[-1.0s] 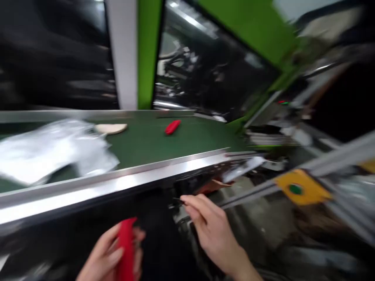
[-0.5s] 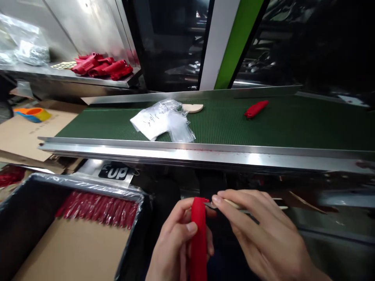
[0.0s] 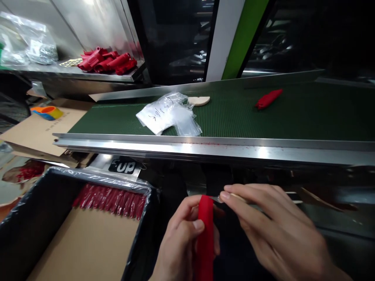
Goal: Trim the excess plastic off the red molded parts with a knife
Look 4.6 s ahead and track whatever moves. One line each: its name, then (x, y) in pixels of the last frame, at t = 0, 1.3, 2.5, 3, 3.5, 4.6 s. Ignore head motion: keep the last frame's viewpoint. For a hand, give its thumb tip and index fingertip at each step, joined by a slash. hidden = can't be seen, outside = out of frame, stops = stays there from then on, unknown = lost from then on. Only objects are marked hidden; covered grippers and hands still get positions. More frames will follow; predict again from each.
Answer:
red molded plastic part: (205, 237) (189, 213) (196, 228) (196, 231) (193, 230) (194, 238)
left hand: (204, 219)/(214, 204) (185, 189)/(191, 176) (216, 222)/(205, 202) (212, 226)/(210, 209) (203, 226)/(211, 209) (196, 213)/(215, 230)

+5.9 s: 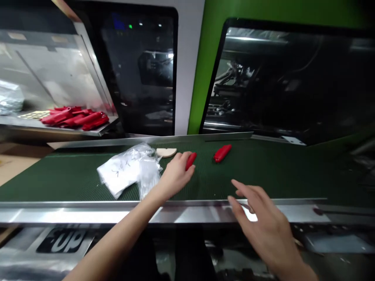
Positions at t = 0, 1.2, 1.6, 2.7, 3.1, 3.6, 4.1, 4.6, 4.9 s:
red molded plastic part: (190, 161) (188, 174) stops
red molded plastic part: (222, 153) outside outside outside outside outside outside outside outside
slim trimming knife: (251, 208) hidden hidden outside outside outside outside outside outside
left hand: (193, 166)/(193, 157) outside/(135, 250) outside outside outside outside outside unknown

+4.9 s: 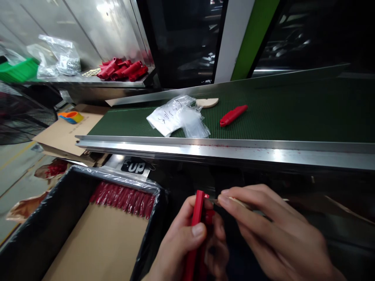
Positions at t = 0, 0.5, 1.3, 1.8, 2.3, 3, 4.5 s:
red molded plastic part: (195, 234) (201, 236) (193, 264) (194, 259) (183, 201) (182, 201) (205, 179)
slim trimming knife: (237, 202) (236, 196) (241, 207) (240, 195) (238, 185) (236, 175) (248, 134)
left hand: (204, 221)/(211, 207) (212, 243)/(221, 219) (194, 229)/(228, 246) (197, 222)/(226, 228) (173, 173)/(188, 166) (172, 173)/(185, 167) (181, 189)/(180, 179)
right hand: (247, 214)/(220, 203) (243, 208)/(223, 195) (239, 214)/(218, 215) (260, 212)/(239, 197) unknown

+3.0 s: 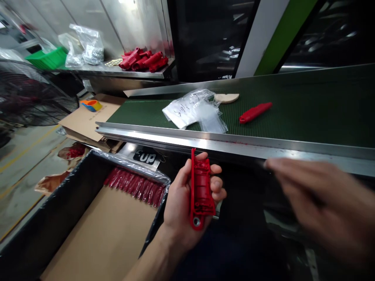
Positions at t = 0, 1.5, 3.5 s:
red molded plastic part: (201, 189) (223, 172) (181, 177)
slim trimming knife: (268, 165) (282, 126) (282, 126)
left hand: (192, 161)/(206, 156) (198, 178)/(197, 169) (199, 175)/(188, 161)
right hand: (279, 203)/(258, 185) (255, 182)/(249, 177) (204, 131)/(205, 137)

